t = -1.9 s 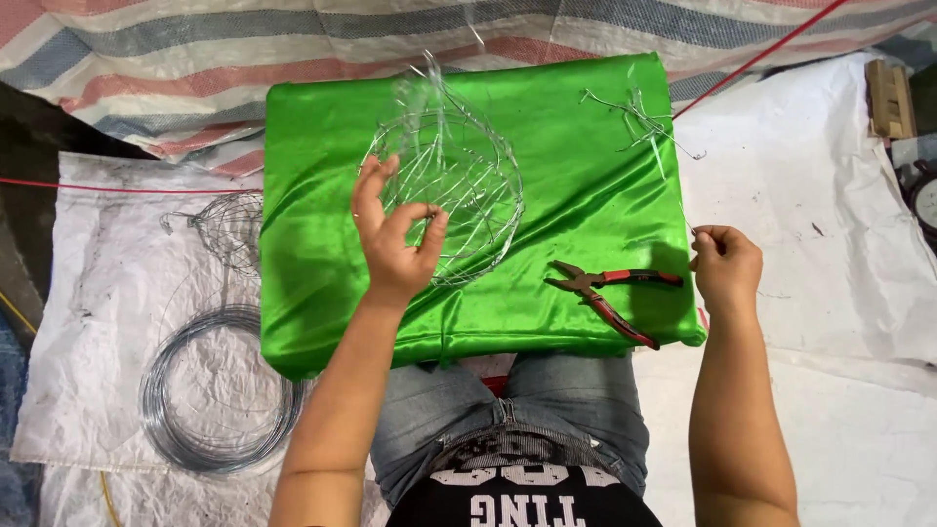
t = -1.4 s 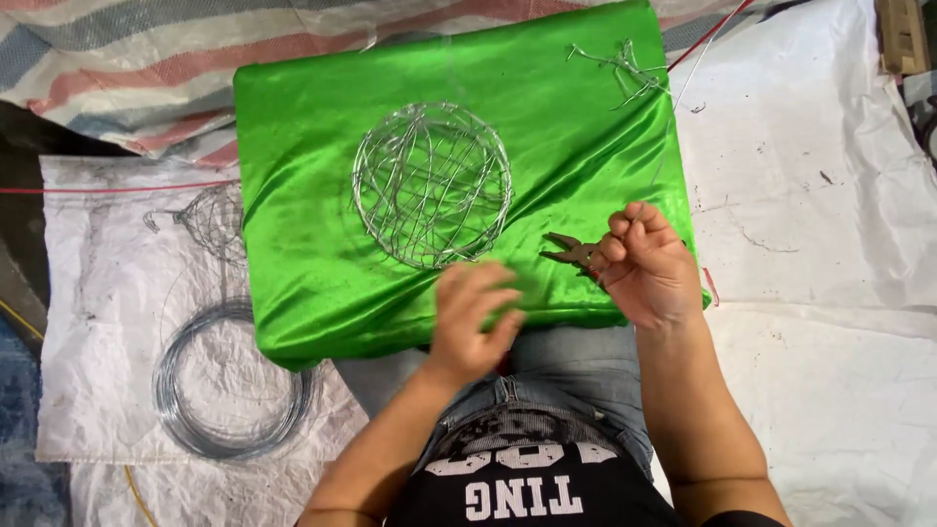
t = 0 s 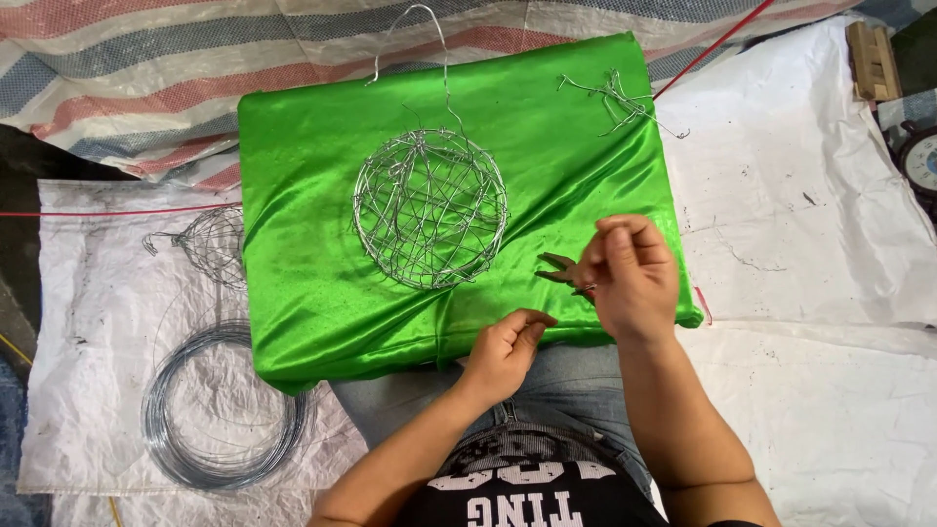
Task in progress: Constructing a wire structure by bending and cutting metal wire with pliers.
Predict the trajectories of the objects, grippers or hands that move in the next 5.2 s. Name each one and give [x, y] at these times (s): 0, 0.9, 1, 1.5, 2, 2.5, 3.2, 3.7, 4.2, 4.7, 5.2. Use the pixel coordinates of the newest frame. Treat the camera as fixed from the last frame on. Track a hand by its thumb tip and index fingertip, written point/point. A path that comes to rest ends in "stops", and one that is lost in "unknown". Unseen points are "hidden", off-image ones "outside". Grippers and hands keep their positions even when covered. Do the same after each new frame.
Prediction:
cone-shaped wire cage: [430, 205] [430, 205] [430, 205] [430, 205] [430, 205] [430, 205] [430, 205] [430, 205] [430, 205] [425, 173] [411, 122]
long straight wire strand: [583, 271] [642, 286] [644, 285] [651, 288] [639, 335] [617, 312] [630, 321] [626, 288] [708, 213] [600, 185] [489, 191]
left hand: [542, 323]/[556, 323] [557, 358]/[563, 360] [556, 369]/[567, 363] [553, 378]/[567, 368] [538, 362]/[560, 362] [544, 362]/[560, 357] [547, 373]/[566, 380] [521, 359]/[540, 367] [439, 301]/[426, 285] [437, 244]/[442, 240] [416, 170]/[424, 164]
right hand: [618, 229]/[606, 225] [704, 234]/[682, 224] [707, 236]/[688, 224] [723, 242]/[710, 221] [698, 316]/[698, 302] [671, 288]/[660, 277] [677, 285]/[669, 287] [725, 246]/[707, 223] [590, 276]/[577, 265] [534, 270]/[521, 266] [461, 213]/[453, 200]

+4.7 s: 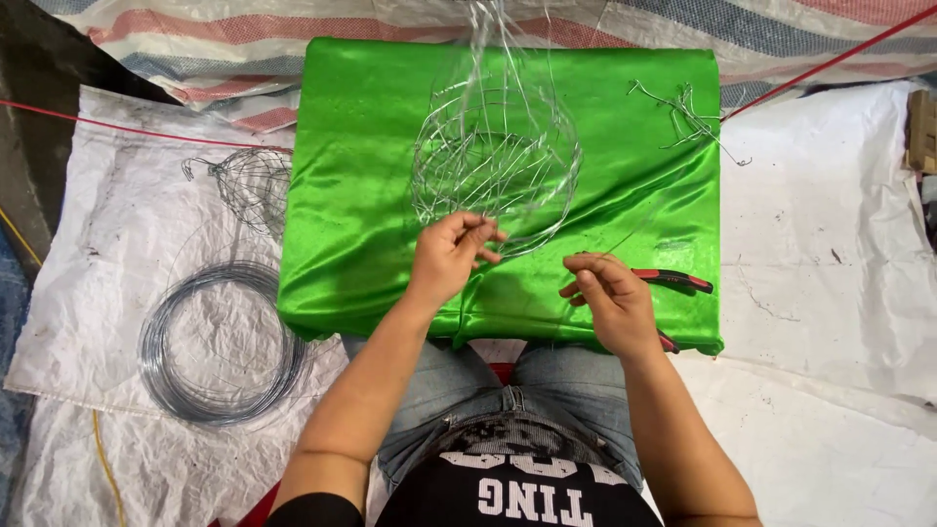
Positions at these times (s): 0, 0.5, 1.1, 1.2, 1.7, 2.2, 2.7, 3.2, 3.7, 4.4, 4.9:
cone-shaped wire cage: [493, 154] [498, 98] [505, 100] [505, 100] [511, 114] [511, 122] [516, 121] [522, 129] [526, 134] [541, 136] [560, 140]
long straight wire strand: [666, 198] [553, 183] [535, 250] [538, 251] [576, 210] hidden hidden hidden hidden hidden hidden
left hand: [490, 226]/[494, 224] [492, 147]/[498, 144] [499, 167]/[495, 148] [498, 169]/[496, 150] [509, 162]/[499, 137] [505, 181]/[499, 173] [493, 173]/[498, 168] [502, 150]/[497, 143] [503, 141]/[492, 138] [467, 194]/[451, 158] [439, 190]/[413, 144]
right hand: [581, 269]/[568, 264] [523, 199]/[517, 185] [527, 184]/[525, 189] [527, 185]/[527, 189] [567, 156]/[563, 156] [527, 148]/[537, 122] [536, 160]/[530, 133] [542, 164]/[536, 137] [545, 169]/[540, 148] [593, 159]/[586, 131] [652, 150]/[651, 119]

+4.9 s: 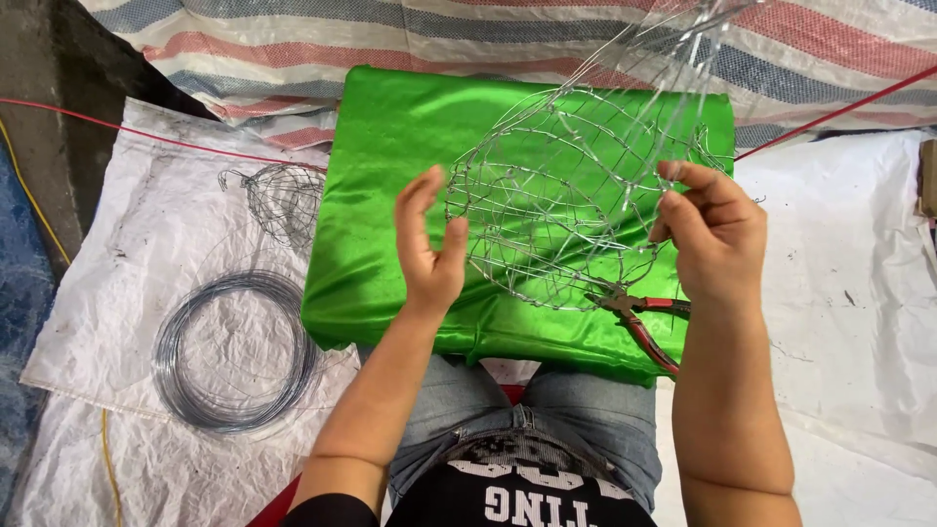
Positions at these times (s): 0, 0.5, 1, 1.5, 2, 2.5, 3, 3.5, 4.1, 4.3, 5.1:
cone-shaped wire cage: [578, 179] [600, 180] [592, 188] [567, 201] [570, 200] [569, 199] [579, 204] [580, 211] [575, 213] [576, 213] [561, 200]
long straight wire strand: hidden [794, 148] [829, 239] [734, 213] [693, 195] [705, 180] [675, 124] [652, 132] [658, 153] [655, 146] [650, 147]
left hand: [464, 219]/[442, 175] [489, 264]/[497, 207] [502, 248]/[503, 205] [488, 268]/[508, 259] [503, 283]/[496, 261] [579, 289]/[565, 277] [611, 307]/[581, 294] [621, 321]/[583, 313] [617, 337]/[590, 304] [612, 332]/[591, 306] [578, 292]/[574, 275]
right hand: [669, 196]/[669, 167] [705, 206]/[708, 174] [754, 247]/[748, 212] [644, 271]/[666, 232] [624, 245]/[638, 212] [702, 199]/[667, 183] [619, 174]/[649, 130] [616, 168]/[650, 130] [615, 168]/[668, 115] [617, 168]/[662, 118] [628, 164]/[668, 105]

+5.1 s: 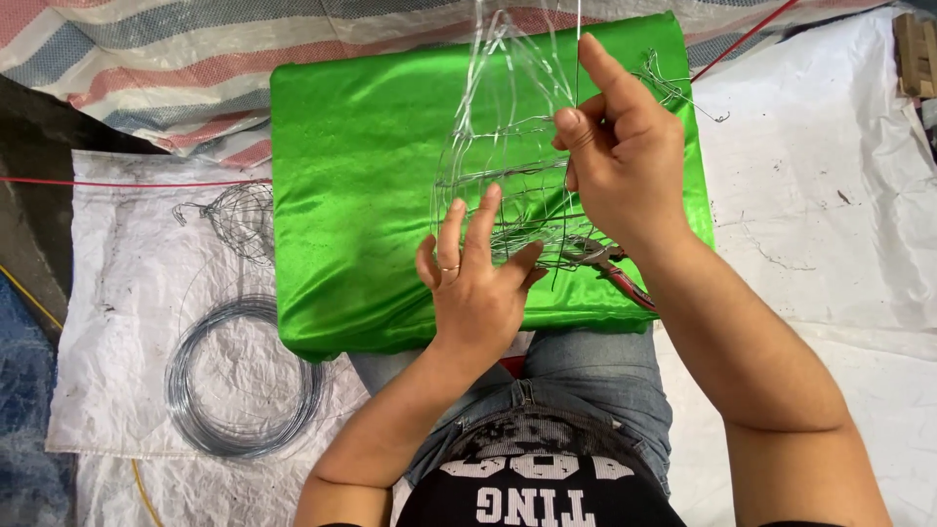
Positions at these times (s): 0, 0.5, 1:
long straight wire strand: [575, 95] [509, 90] [410, 122]
left hand: [543, 263]/[535, 246] [557, 263]/[548, 253] [544, 238]/[530, 253]
right hand: [557, 119]/[582, 44] [501, 125]/[505, 51] [651, 188]/[672, 136]

